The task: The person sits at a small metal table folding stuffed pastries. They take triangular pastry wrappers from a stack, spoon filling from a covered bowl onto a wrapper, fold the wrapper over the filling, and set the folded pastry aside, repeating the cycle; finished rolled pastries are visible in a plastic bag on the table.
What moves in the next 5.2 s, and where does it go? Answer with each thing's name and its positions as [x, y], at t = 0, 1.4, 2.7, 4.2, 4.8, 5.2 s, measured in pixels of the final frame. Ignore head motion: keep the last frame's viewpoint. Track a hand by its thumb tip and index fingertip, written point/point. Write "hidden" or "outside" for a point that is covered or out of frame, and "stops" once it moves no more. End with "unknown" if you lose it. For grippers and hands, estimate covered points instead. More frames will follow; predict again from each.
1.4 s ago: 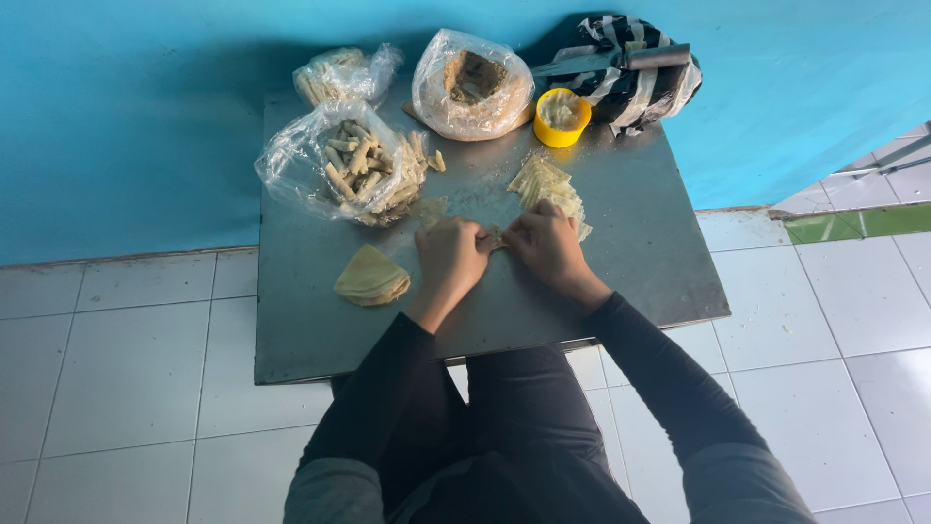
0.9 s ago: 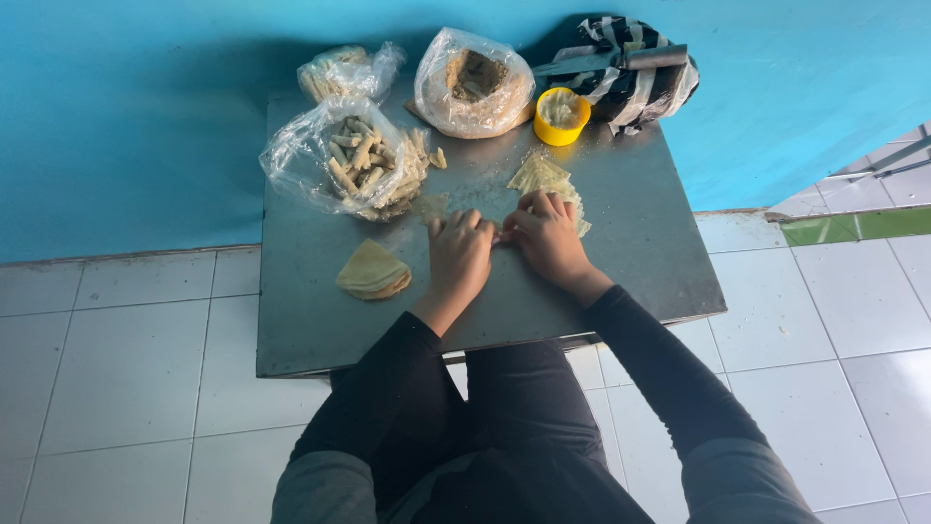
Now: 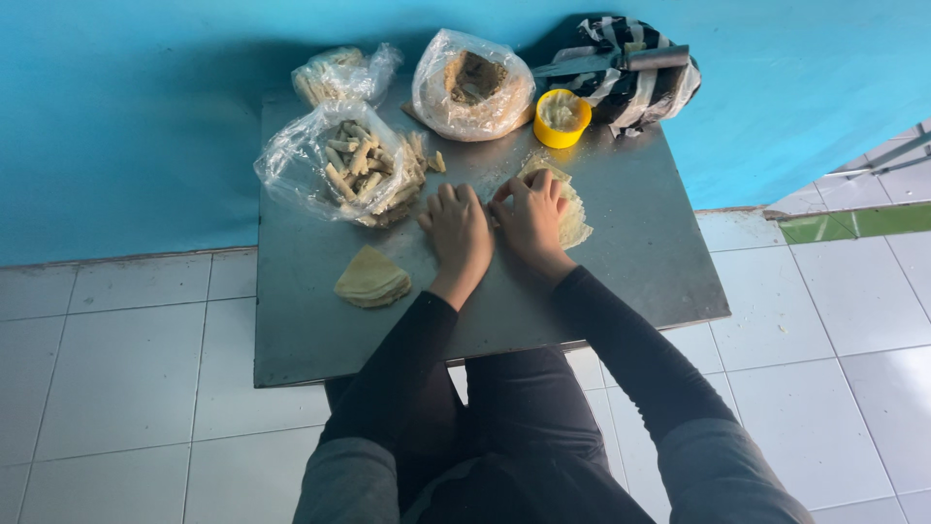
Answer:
small clear plastic spoon: hidden [491, 98] [499, 254] hidden hidden hidden
left hand: [482, 211]/[467, 202] [463, 273]/[454, 270] [452, 277]/[438, 264] [464, 278]/[462, 271] [459, 281]/[464, 272] [467, 273]/[459, 267]
right hand: [493, 208]/[500, 200] [498, 135]/[502, 92] [537, 236]/[519, 240] [500, 266]/[497, 256] [482, 275]/[478, 256] [477, 277]/[468, 266]

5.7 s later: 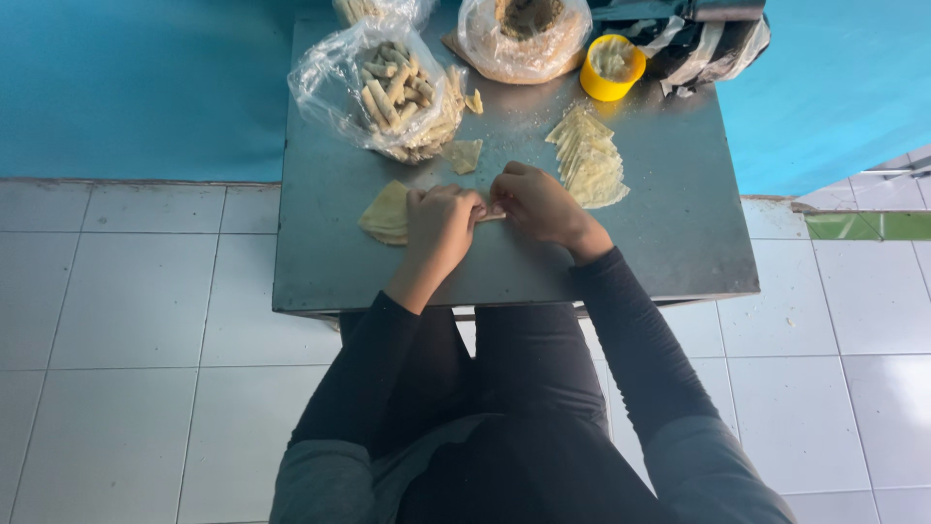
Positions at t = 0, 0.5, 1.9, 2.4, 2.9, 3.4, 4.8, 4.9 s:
triangular pastry wrapper: [489, 213] [487, 196] [482, 179] hidden hidden hidden hidden hidden
triangular pastry wrapper: hidden hidden hidden [587, 179] [578, 180] [576, 176] [531, 183] [534, 184]
left hand: [484, 208]/[480, 210] [489, 195]/[474, 192] [460, 145]/[453, 133] [454, 99]/[436, 94] [557, 194]/[558, 192] [560, 187]/[559, 186] [509, 189]/[492, 184] [510, 187]/[498, 187]
right hand: [499, 205]/[497, 198] [489, 195]/[499, 185] [476, 153]/[498, 137] [585, 180]/[588, 164] [579, 196]/[585, 176] [583, 183]/[584, 172] [564, 77]/[576, 49] [541, 49]/[564, 12]

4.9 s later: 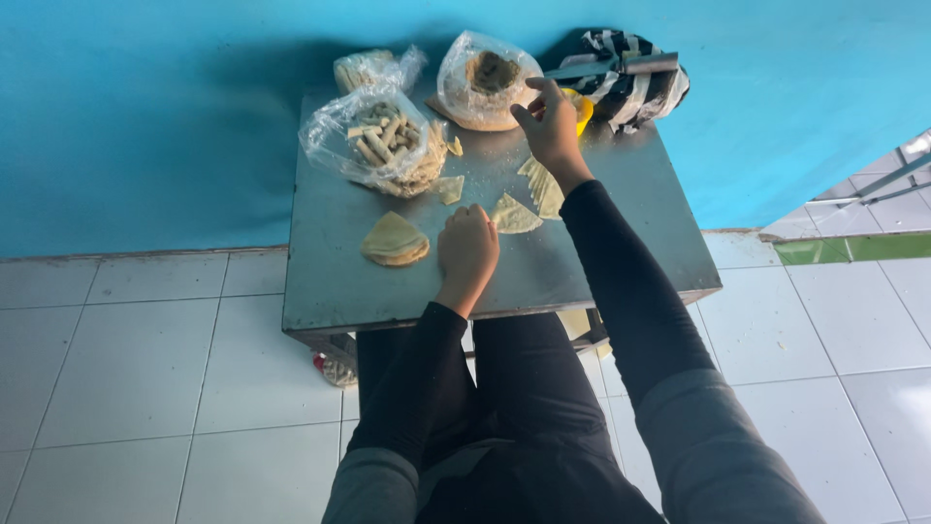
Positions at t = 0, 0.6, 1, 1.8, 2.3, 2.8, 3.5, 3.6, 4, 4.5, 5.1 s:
small clear plastic spoon: hidden [502, 80] [506, 71] [538, 156] [528, 224] [529, 243] hidden hidden hidden hidden hidden
left hand: [493, 222]/[482, 222] [499, 226]/[482, 221] [493, 230]/[480, 226] [492, 230]/[482, 216] [485, 226]/[476, 212] [486, 225]/[479, 213] [492, 228]/[493, 215] [495, 229]/[493, 218] [501, 235]/[500, 230] [495, 242]/[499, 236] [498, 223]/[493, 221]
right hand: [507, 105]/[523, 75] [497, 80]/[504, 66] [507, 63]/[503, 60] [590, 149]/[571, 152] [560, 227]/[546, 225] [555, 278]/[538, 259] [507, 145]/[522, 103] [526, 185]/[532, 167] [536, 233]/[540, 228] [514, 238]/[510, 223] [510, 227]/[515, 219]

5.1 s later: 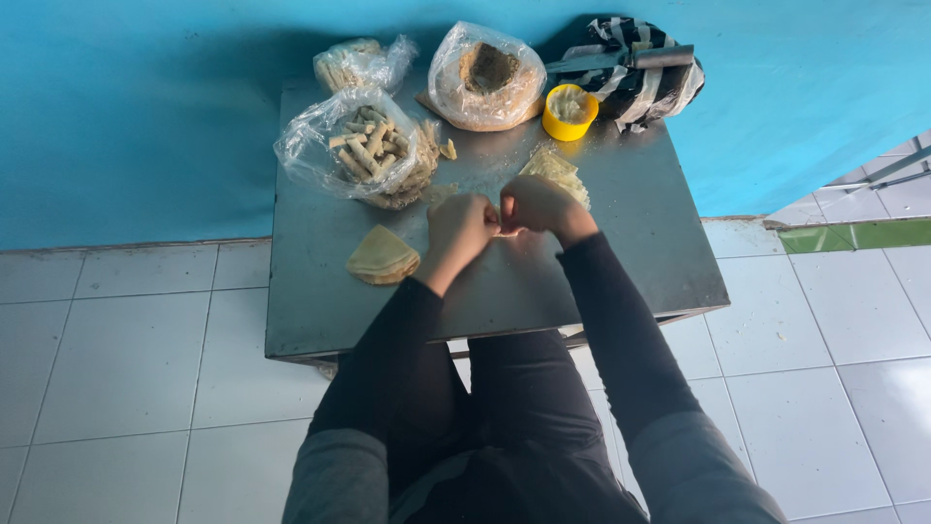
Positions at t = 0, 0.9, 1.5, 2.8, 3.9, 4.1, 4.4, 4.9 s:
left hand: [495, 225]/[491, 223] [501, 229]/[490, 221] [494, 223]/[489, 219] [532, 228]/[532, 217] [537, 233]/[534, 224] [537, 233]/[535, 220] [549, 224]/[542, 207] [558, 191]/[552, 199]
right hand: [508, 228]/[513, 219] [510, 229]/[510, 219] [509, 225]/[511, 215] [583, 222]/[578, 193] [553, 222]/[555, 217] [551, 232]/[555, 218] [573, 201]/[576, 197] [577, 189]/[573, 187]

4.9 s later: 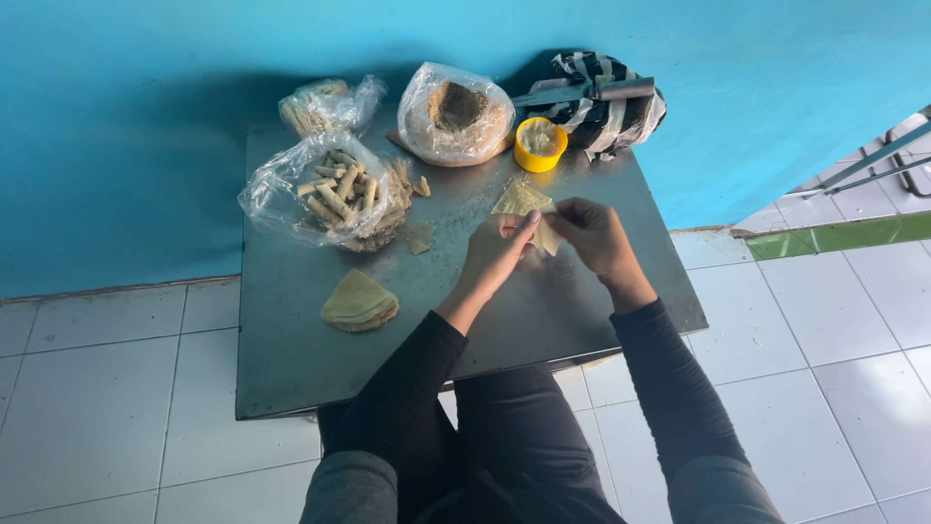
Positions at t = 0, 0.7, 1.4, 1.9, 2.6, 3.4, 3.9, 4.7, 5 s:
triangular pastry wrapper: [540, 233] [521, 253] [527, 254] [474, 264] stops
triangular pastry wrapper: [547, 233] [551, 248] [585, 231] [547, 255] [551, 253] stops
left hand: [534, 219]/[529, 227] [499, 262]/[486, 233] [508, 252]/[504, 248] [432, 236]/[436, 227] [495, 245]/[487, 241] [468, 237]/[463, 232] [456, 263]/[448, 253] [459, 267]/[447, 257] [465, 266]/[448, 257]
right hand: [552, 217]/[548, 214] [552, 235]/[552, 227] [601, 222]/[600, 218] [540, 283]/[544, 258] [509, 255]/[515, 229] [483, 241]/[489, 235] [489, 267]/[494, 253] [708, 280]/[715, 289] [666, 230]/[676, 223]

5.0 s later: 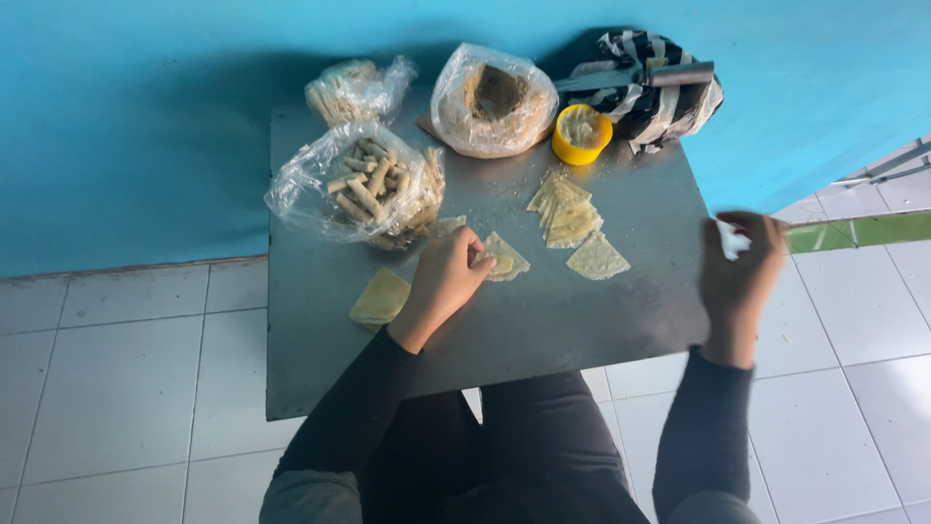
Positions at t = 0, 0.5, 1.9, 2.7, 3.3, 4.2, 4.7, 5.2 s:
small clear plastic spoon: hidden [491, 112] [529, 247] [529, 271] [495, 108] stops
left hand: [493, 260]/[476, 251] [502, 266]/[482, 254] [483, 257]/[472, 248] [480, 248]/[476, 244] [492, 262]/[483, 244] [486, 260]/[485, 250] [487, 258]/[485, 247] [490, 280]/[485, 262]
right hand: [710, 228]/[722, 222] [494, 144]/[490, 120] [570, 237]/[555, 240] [570, 290]/[559, 282] [518, 155]/[535, 107] [523, 267]/[527, 258] [508, 276]/[507, 254] [506, 282]/[495, 261]

